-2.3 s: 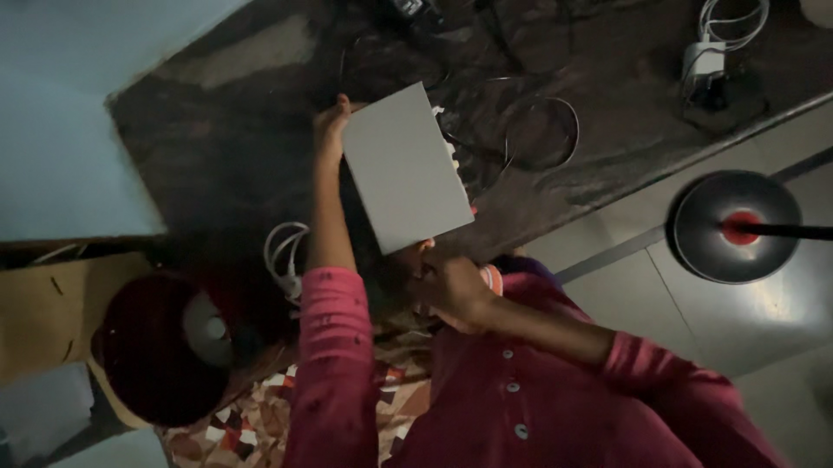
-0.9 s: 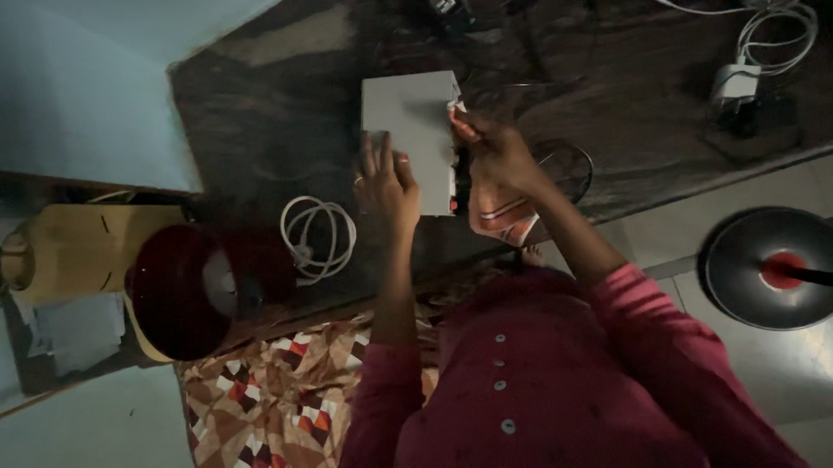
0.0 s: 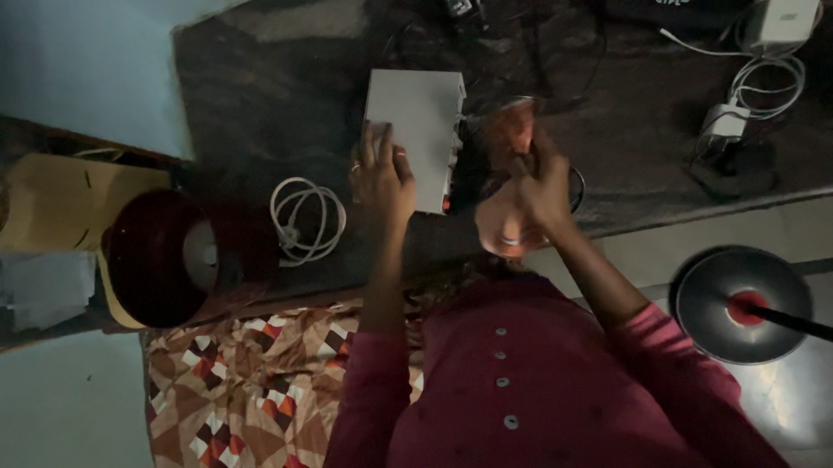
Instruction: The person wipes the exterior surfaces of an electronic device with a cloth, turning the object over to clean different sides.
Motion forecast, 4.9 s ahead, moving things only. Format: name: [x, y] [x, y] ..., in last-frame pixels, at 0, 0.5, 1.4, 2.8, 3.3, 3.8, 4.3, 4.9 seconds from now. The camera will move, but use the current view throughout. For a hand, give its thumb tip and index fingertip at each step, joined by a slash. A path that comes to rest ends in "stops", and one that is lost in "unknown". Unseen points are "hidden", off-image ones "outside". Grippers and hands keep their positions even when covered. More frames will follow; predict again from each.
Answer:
orange striped cloth: [505, 189] [471, 249] [477, 240] [485, 226] [487, 222] [481, 200] [490, 236] [468, 241]
right hand: [507, 175]/[509, 137] [465, 246]/[459, 216] [479, 246]/[473, 215] [479, 250]/[474, 214] [472, 241]/[454, 220] [471, 233]/[464, 200] [502, 232]/[497, 210] [482, 216]/[471, 204]

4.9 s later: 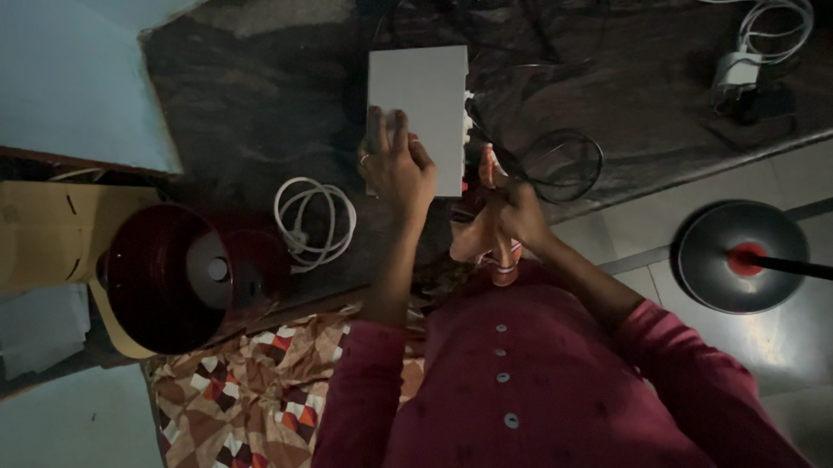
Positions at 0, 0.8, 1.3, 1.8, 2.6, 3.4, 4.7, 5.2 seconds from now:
grey box-shaped electronic device: [416, 121] [416, 121] [416, 121] [416, 121] [416, 121] [416, 121] [411, 137] [376, 142]
orange striped cloth: [484, 221] [499, 212] [497, 202] [495, 174] [489, 152] [498, 168] [485, 228] [479, 244]
left hand: [414, 144]/[400, 112] [417, 141]/[403, 111] [416, 143]/[402, 110] [418, 141]/[404, 109] [415, 141]/[401, 108] [416, 138]/[402, 108] [382, 187]/[387, 187] [349, 186]/[360, 194]
right hand: [497, 194]/[484, 183] [500, 154]/[480, 138] [510, 143]/[506, 142] [481, 188]/[481, 142] [496, 118]/[489, 103] [478, 99]/[469, 87] [475, 199]/[492, 197] [467, 203]/[467, 185]

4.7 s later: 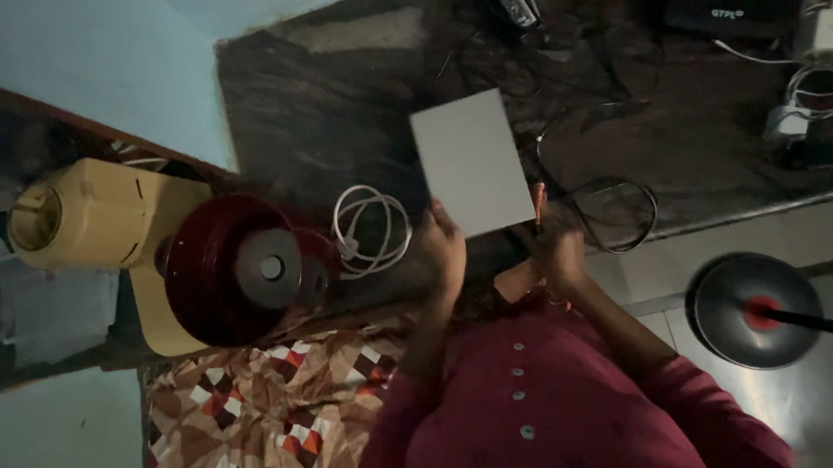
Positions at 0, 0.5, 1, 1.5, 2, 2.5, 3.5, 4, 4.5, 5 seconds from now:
grey box-shaped electronic device: [471, 164] [439, 165] [431, 165] stops
orange striped cloth: [527, 260] [521, 274] [676, 269] [571, 205] [628, 217] [567, 204] [576, 201] [616, 256] [607, 276] [592, 246]
black cable: [609, 212] [609, 212] [609, 212] [534, 242] [544, 223] [532, 248] [541, 239] [550, 232] [570, 233] [567, 219]
left hand: [438, 206]/[441, 207] [406, 202]/[413, 211] [487, 256]/[482, 239] [511, 240]/[493, 203] [523, 236]/[495, 198] [519, 232]/[504, 200] [524, 230]/[512, 201] [528, 226]/[505, 197] [563, 214]/[580, 186] [554, 214]/[561, 215]
right hand: [521, 231]/[537, 231] [514, 233]/[516, 216] [675, 213]/[685, 218] [506, 227]/[490, 192] [603, 222]/[587, 207] [516, 223]/[503, 197] [528, 217]/[521, 194] [594, 214]/[597, 204] [588, 230]/[604, 208] [580, 252]/[588, 235]

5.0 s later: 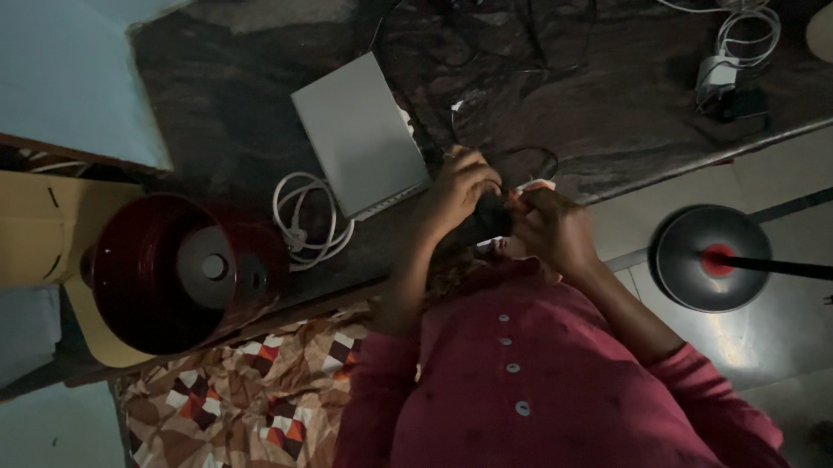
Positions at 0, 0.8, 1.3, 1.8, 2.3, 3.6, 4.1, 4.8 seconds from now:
orange striped cloth: [527, 212] [543, 177] [537, 188] [535, 200] [542, 167] [547, 244] [567, 212] [555, 216]
black cable: [508, 189] [518, 186] [482, 239] [489, 218] [497, 212] [515, 211] [514, 200] [497, 191]
left hand: [489, 184]/[495, 185] [520, 208]/[511, 199] [448, 264]/[458, 266] [499, 229]/[493, 235] [488, 232]/[497, 247] [507, 224]/[503, 232] [496, 229]/[463, 202] [489, 215]/[509, 207]
right hand: [517, 220]/[523, 202] [532, 206]/[543, 188] [545, 167]/[546, 151] [511, 210]/[500, 185] [537, 148]/[528, 130] [537, 245]/[525, 233] [542, 206]/[536, 189] [565, 163]/[539, 169]

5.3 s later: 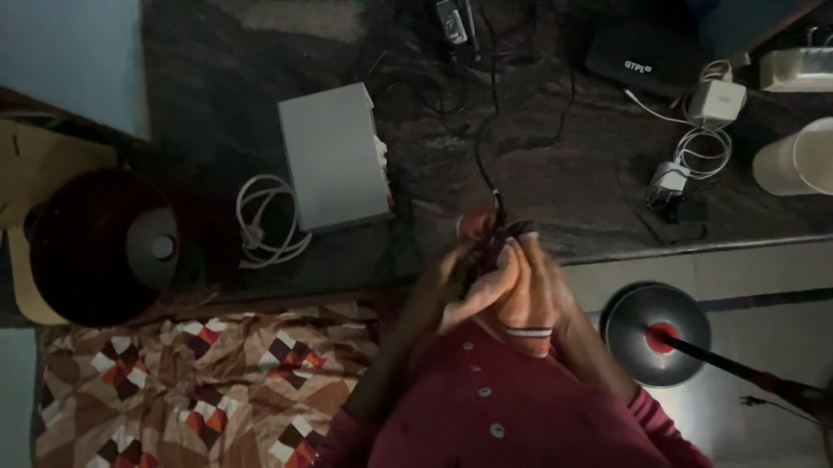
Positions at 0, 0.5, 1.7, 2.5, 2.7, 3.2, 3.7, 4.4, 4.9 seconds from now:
orange striped cloth: [510, 283] [498, 250] [487, 197] [498, 210] [501, 173] [495, 231] [498, 161] [490, 179] [497, 240]
black cable: [489, 241] [484, 251] [498, 251] [491, 236] [495, 221] [483, 217] [500, 212] [494, 217] [483, 221]
left hand: [470, 267]/[472, 243] [469, 277]/[477, 272] [478, 294]/[487, 278] [498, 236]/[493, 216] [491, 241]/[500, 227] [483, 227]/[487, 225] [489, 231]/[500, 239] [486, 231]/[494, 242] [479, 225]/[478, 225]
right hand: [523, 244]/[501, 245] [502, 202]/[487, 209] [507, 155]/[493, 160] [510, 173]/[501, 178] [525, 129]/[515, 135] [499, 186]/[482, 199] [521, 104]/[519, 111] [512, 123]/[508, 133] [496, 200]/[481, 212]

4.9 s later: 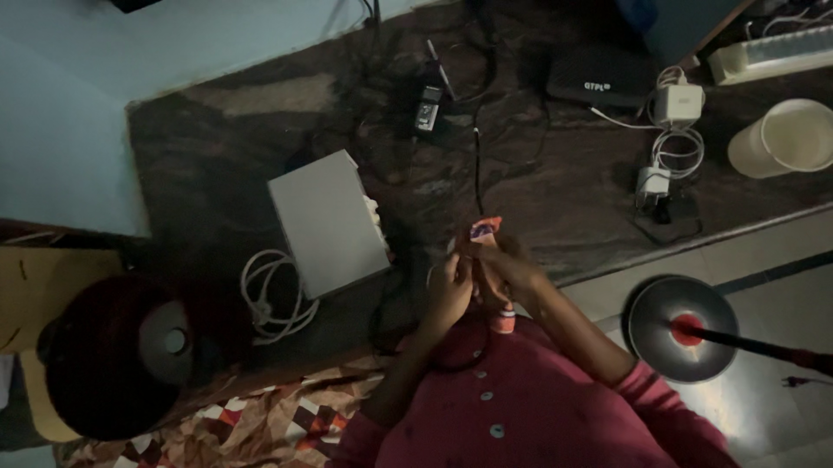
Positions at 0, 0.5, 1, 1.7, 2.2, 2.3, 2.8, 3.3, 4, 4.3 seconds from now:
orange striped cloth: [489, 266] [484, 222] [521, 222] [512, 205] [546, 150] [548, 159] [538, 206] [516, 198] [526, 147] [611, 152]
black cable: [474, 250] [495, 247] [481, 233] [477, 229] [512, 232] [516, 231] [518, 222] [514, 225] [516, 216] [522, 215]
left hand: [471, 254]/[471, 254] [489, 267]/[493, 277] [470, 263]/[474, 253] [463, 254]/[470, 236] [498, 258]/[502, 249] [506, 255]/[505, 248] [489, 162]/[496, 171] [497, 174]/[500, 168] [502, 170]/[500, 155] [491, 187]/[486, 163]
right hand: [481, 229]/[470, 242] [494, 166]/[490, 181] [523, 169]/[531, 161] [500, 195]/[490, 176] [527, 120]/[527, 106] [507, 134]/[507, 121] [517, 180]/[513, 164] [502, 153]/[507, 154] [528, 86]/[535, 81] [647, 118]/[630, 109]

